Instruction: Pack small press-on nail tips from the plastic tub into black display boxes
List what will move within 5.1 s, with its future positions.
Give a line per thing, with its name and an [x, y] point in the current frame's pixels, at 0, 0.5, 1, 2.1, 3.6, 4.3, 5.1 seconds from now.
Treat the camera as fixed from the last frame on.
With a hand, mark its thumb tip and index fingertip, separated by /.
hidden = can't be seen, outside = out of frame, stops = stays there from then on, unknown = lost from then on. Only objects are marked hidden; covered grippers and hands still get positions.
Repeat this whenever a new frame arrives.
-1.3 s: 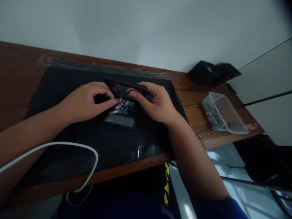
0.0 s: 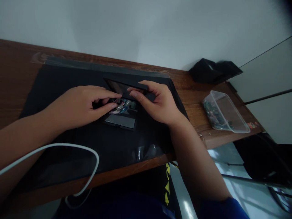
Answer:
left hand: [117, 104]/[119, 98] [118, 105]/[120, 99] [117, 103]/[119, 98] [116, 114]/[116, 110] [121, 113]/[115, 113] [119, 106]/[114, 106] [117, 106]/[123, 107]

